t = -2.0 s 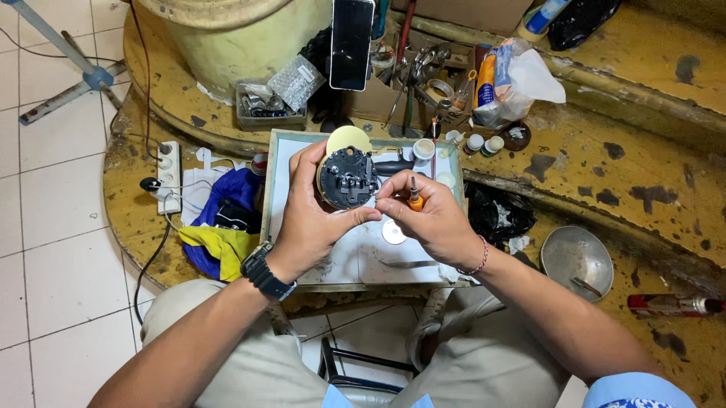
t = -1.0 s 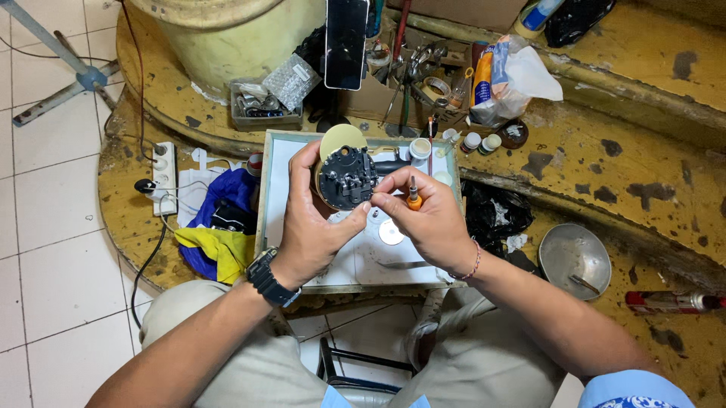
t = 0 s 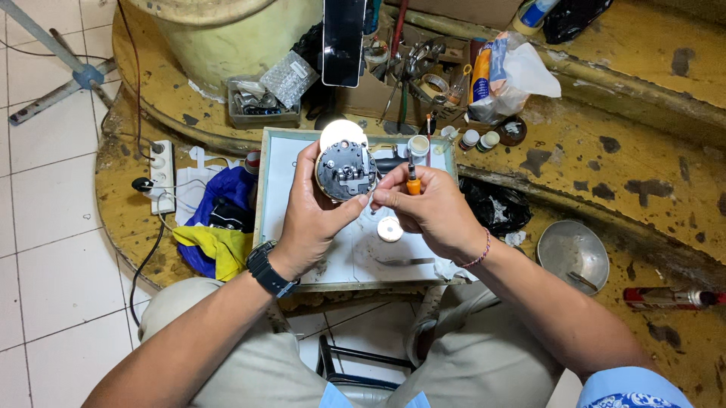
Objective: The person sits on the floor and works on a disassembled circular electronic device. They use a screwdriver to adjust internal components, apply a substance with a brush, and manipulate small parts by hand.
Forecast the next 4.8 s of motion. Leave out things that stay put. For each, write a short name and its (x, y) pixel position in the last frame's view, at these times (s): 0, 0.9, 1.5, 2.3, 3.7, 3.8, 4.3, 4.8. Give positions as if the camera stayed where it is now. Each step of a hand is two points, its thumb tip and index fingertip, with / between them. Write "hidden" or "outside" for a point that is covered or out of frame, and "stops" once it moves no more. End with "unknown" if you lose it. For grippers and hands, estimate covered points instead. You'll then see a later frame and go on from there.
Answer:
orange-handled screwdriver: (413, 184) (390, 204) (389, 203) (385, 201) (381, 196) stops
left hand: (359, 197)/(326, 140) (356, 191)/(309, 138) (355, 195)/(317, 139) (351, 196)/(325, 142) stops
right hand: (373, 193)/(380, 188) (386, 207)/(379, 201) (388, 206)/(381, 200) (386, 201)/(380, 204) (378, 199)/(390, 198) (378, 208)/(385, 191) (379, 195)/(390, 197) (375, 200)/(386, 194)

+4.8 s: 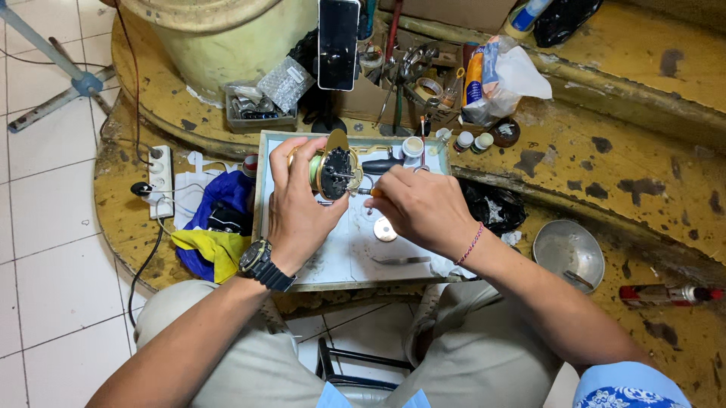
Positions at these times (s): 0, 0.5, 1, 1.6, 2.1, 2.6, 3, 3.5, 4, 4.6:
round black and gold reel mechanism: (332, 171) (333, 172) (336, 175) (334, 171) (334, 171) (311, 148) (295, 153) (288, 164) (300, 168) (313, 175)
orange-handled screwdriver: (377, 193) (375, 195) (376, 197) (375, 198) (374, 198) (379, 186) (318, 221) hidden hidden (331, 228)
left hand: (342, 193)/(324, 140) (342, 194)/(326, 137) (344, 197)/(331, 146) (342, 194)/(329, 143) (343, 193)/(328, 142) (339, 178)/(296, 121) (327, 181)/(284, 128) (318, 197)/(275, 135) (322, 207)/(282, 137) (337, 212)/(309, 142)
right hand: (370, 199)/(381, 193) (371, 201)/(378, 199) (374, 203)/(375, 204) (368, 212)/(370, 185) (371, 202)/(368, 198) (379, 195)/(376, 186) (325, 225)/(326, 222) (311, 220)/(316, 220) (306, 226)/(306, 224) (305, 239)/(312, 236)

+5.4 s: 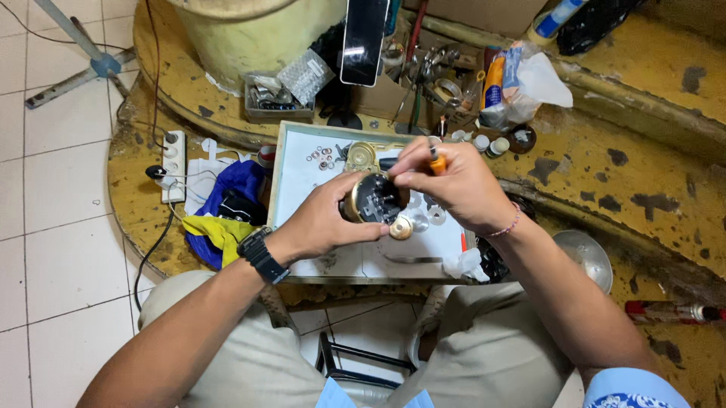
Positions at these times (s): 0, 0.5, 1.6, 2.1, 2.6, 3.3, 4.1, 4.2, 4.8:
round black and gold reel mechanism: (374, 198) (385, 219) (388, 212) (363, 193) (362, 196) (358, 193) stops
orange-handled screwdriver: (437, 162) (411, 178) (416, 159) (398, 192) (395, 193) stops
left hand: (391, 231)/(386, 179) (392, 240)/(392, 211) (384, 236)/(385, 217) (369, 224)/(377, 185) (368, 226)/(375, 189) (364, 220)/(365, 181) (360, 218)/(366, 174) stops
right hand: (394, 185)/(393, 174) (378, 201)/(376, 197) (384, 189)/(385, 180) (395, 196)/(390, 187) (393, 194)/(386, 187) (391, 199)/(390, 182) (387, 191)/(395, 192) (389, 203)/(389, 180) (381, 201)/(387, 178)

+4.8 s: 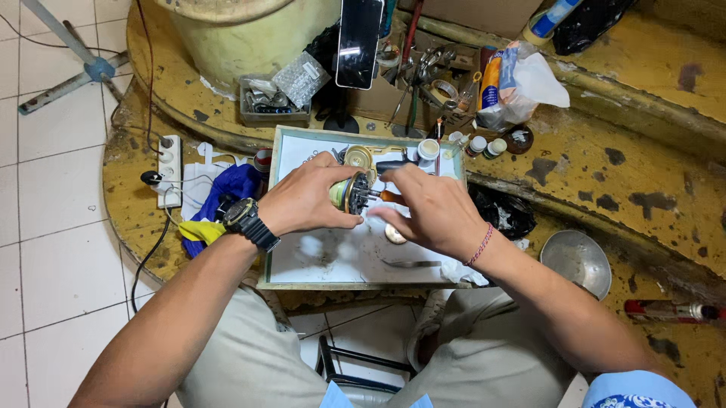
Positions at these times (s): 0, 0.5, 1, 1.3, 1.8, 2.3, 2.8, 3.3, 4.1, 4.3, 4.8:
round black and gold reel mechanism: (352, 193) (352, 188) (352, 185) (355, 188) (358, 188) (355, 177) (313, 150) (305, 162) (342, 175) (359, 182) (378, 192)
orange-handled screwdriver: (388, 196) (384, 192) (386, 195) (384, 196) (379, 199) (380, 187) (337, 216) (325, 219) (399, 207) (440, 185) (454, 178)
left hand: (358, 223)/(364, 176) (358, 219)/(364, 169) (357, 215)/(366, 165) (360, 219)/(371, 169) (363, 217)/(370, 167) (361, 206)/(364, 153) (338, 184)/(311, 121) (334, 198)/(306, 128) (371, 215)/(344, 147) (386, 218)/(362, 156) (406, 230)/(376, 165)
right hand: (378, 207)/(384, 183) (381, 196)/(393, 193) (381, 208)/(383, 186) (390, 199)/(374, 192) (380, 204)/(377, 200) (386, 197)/(384, 187) (335, 228)/(336, 224) (331, 221)/(331, 220) (377, 219)/(377, 217) (400, 195)/(396, 185) (409, 187)/(411, 178)

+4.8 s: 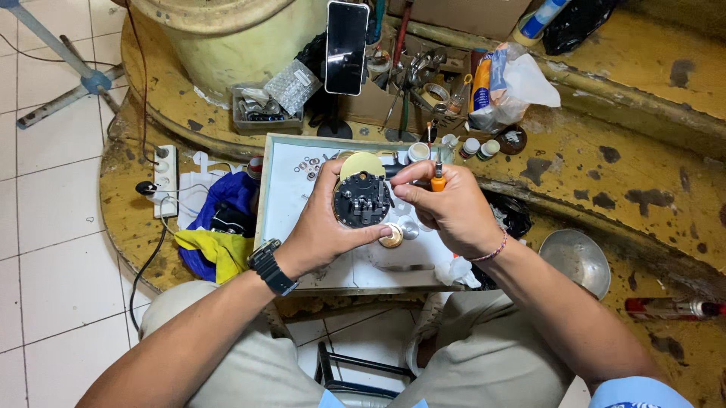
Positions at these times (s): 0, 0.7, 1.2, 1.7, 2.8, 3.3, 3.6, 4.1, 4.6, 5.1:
round black and gold reel mechanism: (362, 196) (362, 194) (357, 188) (341, 175) (332, 173) (334, 175) (335, 173) stops
orange-handled screwdriver: (438, 180) (429, 177) (430, 169) (416, 193) (381, 201) (378, 201) (373, 198) (370, 197) (377, 196) (378, 196)
left hand: (391, 233)/(359, 169) (388, 230)/(356, 171) (375, 221)/(335, 165) (368, 209)/(345, 152) (348, 196)/(330, 143) (347, 199)/(333, 146) (348, 190)/(334, 146) (345, 192)/(334, 144) (352, 195)/(339, 151) (351, 198)/(337, 152)
right hand: (394, 190)/(395, 181) (386, 188)/(391, 180) (390, 184)/(393, 177) (372, 207)/(374, 194) (382, 205)/(376, 199) (382, 204)/(375, 199) (379, 197)/(376, 199) (376, 193)/(386, 197) (378, 204)/(385, 193) (374, 210)/(380, 189)

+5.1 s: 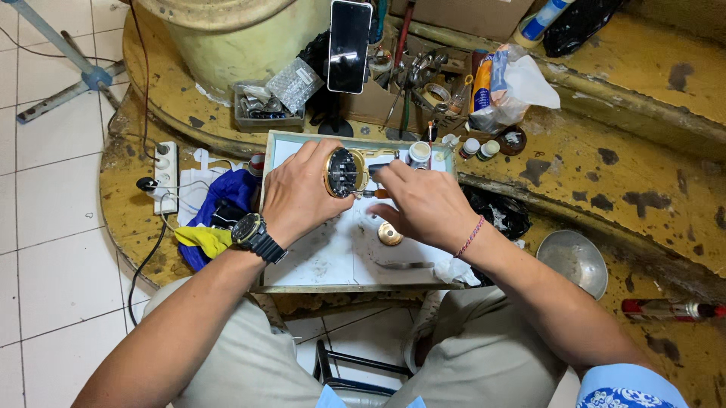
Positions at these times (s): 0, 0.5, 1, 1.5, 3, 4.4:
round black and gold reel mechanism: (344, 172) (342, 171) (342, 172) (342, 174) (325, 168) (346, 179)
orange-handled screwdriver: (381, 194) (374, 194) (376, 196) (372, 199) (400, 204) hidden
left hand: (354, 195)/(341, 149) (350, 193)/(338, 148) (345, 195)/(338, 149) (349, 198)/(340, 151) (349, 191)/(322, 146) (345, 210)/(340, 162)
right hand: (377, 207)/(383, 187) (376, 198)/(389, 194) (373, 212)/(378, 191) (377, 207)/(382, 202) (394, 210)/(390, 198) (363, 212)/(358, 210)

